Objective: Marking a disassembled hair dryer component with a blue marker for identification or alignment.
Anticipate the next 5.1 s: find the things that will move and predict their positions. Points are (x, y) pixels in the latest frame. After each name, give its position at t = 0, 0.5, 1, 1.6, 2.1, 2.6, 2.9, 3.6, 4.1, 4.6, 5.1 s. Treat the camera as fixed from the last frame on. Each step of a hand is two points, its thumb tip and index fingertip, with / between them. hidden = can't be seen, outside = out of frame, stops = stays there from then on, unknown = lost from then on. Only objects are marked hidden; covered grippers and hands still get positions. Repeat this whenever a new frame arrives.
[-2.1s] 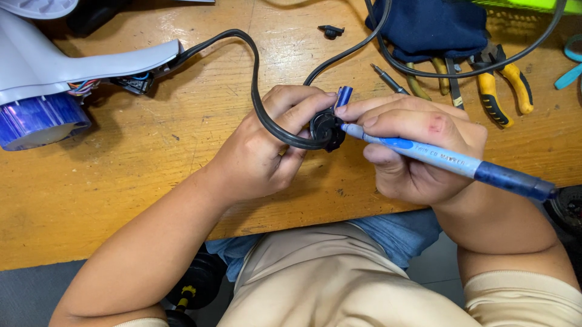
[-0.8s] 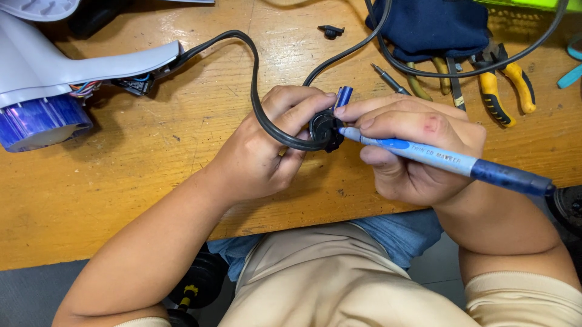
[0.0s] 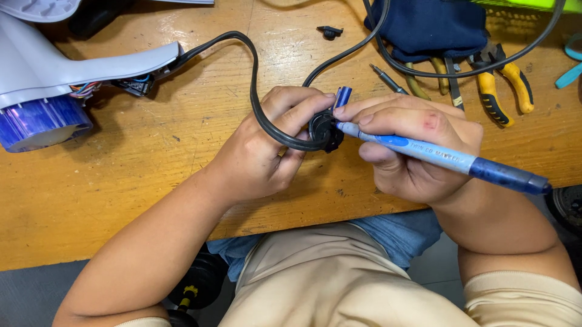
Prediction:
blue twin-tip marker: (444, 157) (445, 158) (444, 156) (444, 155) (443, 157) (440, 159) (438, 159) (441, 158) (438, 158) (441, 157) (460, 115)
black power cord with strain-relief sleeve: (325, 131) (325, 131) (324, 130) (326, 133) (325, 132) (324, 132) (324, 132) (325, 132) (325, 132) (325, 132) (309, 136)
left hand: (298, 137)/(328, 99) (300, 135)/(330, 98) (299, 136)/(329, 99) (298, 139)/(330, 100) (298, 137)/(330, 99) (297, 136)/(329, 99) (298, 137)/(329, 99) (298, 137)/(330, 99) (297, 138)/(329, 99) (298, 138)/(330, 98) (314, 141)/(319, 85)
right hand: (368, 151)/(364, 125) (369, 150)/(364, 126) (368, 149)/(364, 127) (368, 150)/(365, 126) (368, 151)/(364, 125) (366, 154)/(362, 124) (367, 153)/(360, 125) (367, 154)/(362, 127) (366, 154)/(361, 126) (367, 152)/(361, 128) (411, 112)/(405, 81)

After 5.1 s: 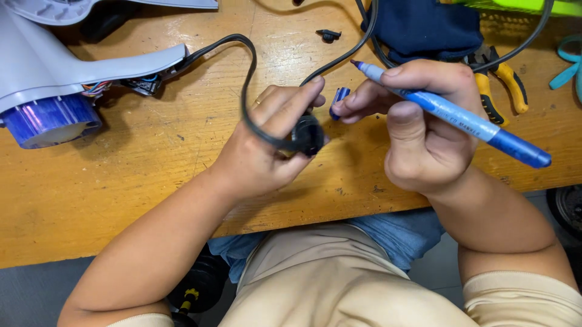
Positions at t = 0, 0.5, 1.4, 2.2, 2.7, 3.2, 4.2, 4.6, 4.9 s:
blue twin-tip marker: (451, 113) (465, 103) (444, 135) (401, 172) (399, 174) (401, 174) (396, 179) (401, 172) (400, 174)
black power cord with strain-relief sleeve: (308, 135) (287, 97) (294, 125) (304, 136) stops
left hand: (313, 140)/(318, 85) (312, 110)/(293, 91) (313, 133)/(325, 94) (299, 148)/(309, 121) stops
right hand: (404, 109)/(399, 80) (418, 100)/(410, 71) (388, 139)/(366, 114) (342, 170)/(344, 152) (341, 169)/(343, 154) (341, 169)/(345, 155) (335, 177)/(338, 161) (339, 167)/(342, 153) (338, 170)/(342, 154)

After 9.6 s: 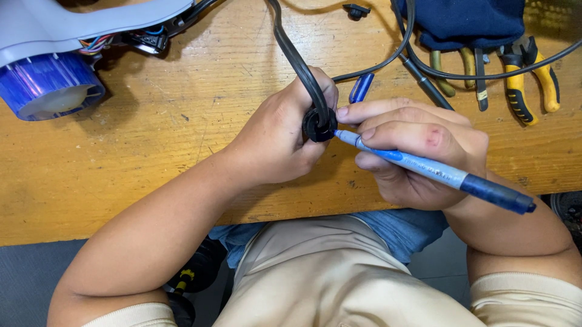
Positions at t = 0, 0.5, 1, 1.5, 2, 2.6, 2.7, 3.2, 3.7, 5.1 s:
right hand: (363, 154)/(367, 142) (364, 154)/(370, 142) (362, 156)/(368, 143) (365, 152)/(369, 138) (365, 153)/(368, 139) (361, 155)/(369, 142) (362, 161)/(366, 145) (372, 153)/(372, 134) (365, 153)/(367, 138) (373, 153)/(374, 132)

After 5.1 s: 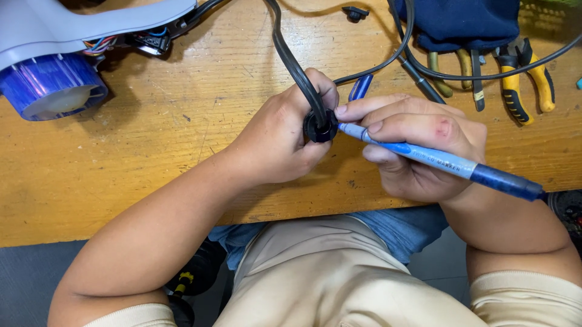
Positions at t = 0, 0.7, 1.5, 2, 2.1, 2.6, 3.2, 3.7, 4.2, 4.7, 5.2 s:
blue twin-tip marker: (441, 160) (459, 156) (452, 139) (427, 122) (430, 114) (448, 85) (452, 88) (410, 119) (396, 134) (413, 177) (430, 164)
black power cord with strain-relief sleeve: (320, 125) (321, 121) (312, 112) (336, 119) (341, 123) (344, 118) (338, 126) (317, 108) (297, 113) (317, 114) (325, 123)
left hand: (323, 134)/(328, 109) (327, 129)/(328, 105) (340, 115)/(332, 91) (352, 136)/(355, 79) (348, 137)/(350, 94) (358, 138)/(355, 102) (355, 147)/(350, 114) (345, 124)/(327, 93) (342, 127)/(308, 101) (345, 131)/(316, 100) (342, 132)/(320, 101)
right hand: (374, 152)/(374, 132) (392, 147)/(390, 125) (408, 124)/(398, 113) (362, 133)/(409, 119) (357, 129)/(404, 108) (380, 92)/(433, 64) (377, 110)/(431, 77) (358, 116)/(370, 107) (356, 126)/(352, 115) (364, 166)/(360, 141) (377, 154)/(372, 131)

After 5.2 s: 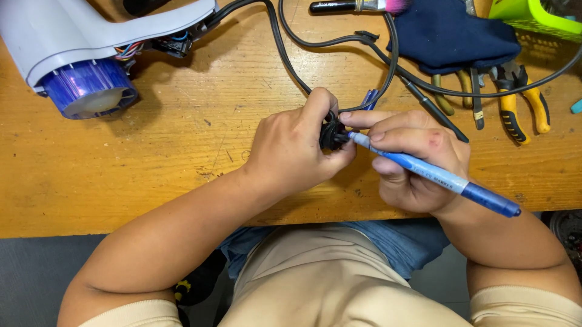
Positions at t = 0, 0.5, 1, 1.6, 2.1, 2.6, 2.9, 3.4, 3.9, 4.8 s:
blue twin-tip marker: (434, 174) (420, 184) (397, 197) (397, 197) (397, 196) (460, 153) (466, 152) (493, 117) (472, 137) (452, 140)
black power cord with strain-relief sleeve: (333, 134) (336, 134) (338, 136) (337, 137) (337, 136) (332, 139) (335, 135) (344, 122) stops
left hand: (349, 142)/(329, 113) (352, 142)/(325, 116) (346, 149)/(325, 115) (350, 147)/(326, 117) (349, 146)/(325, 117) (351, 142)/(332, 117) (361, 164)/(340, 104) (350, 141)/(353, 93) (349, 139)/(351, 85) (347, 138)/(350, 87)
right hand: (384, 164)/(379, 142) (365, 167)/(368, 149) (354, 174)/(357, 155) (352, 174)/(355, 155) (352, 175)/(355, 157) (401, 151)/(390, 133) (404, 147)/(396, 125) (421, 114)/(417, 97) (405, 128)/(401, 108) (388, 132)/(386, 115)

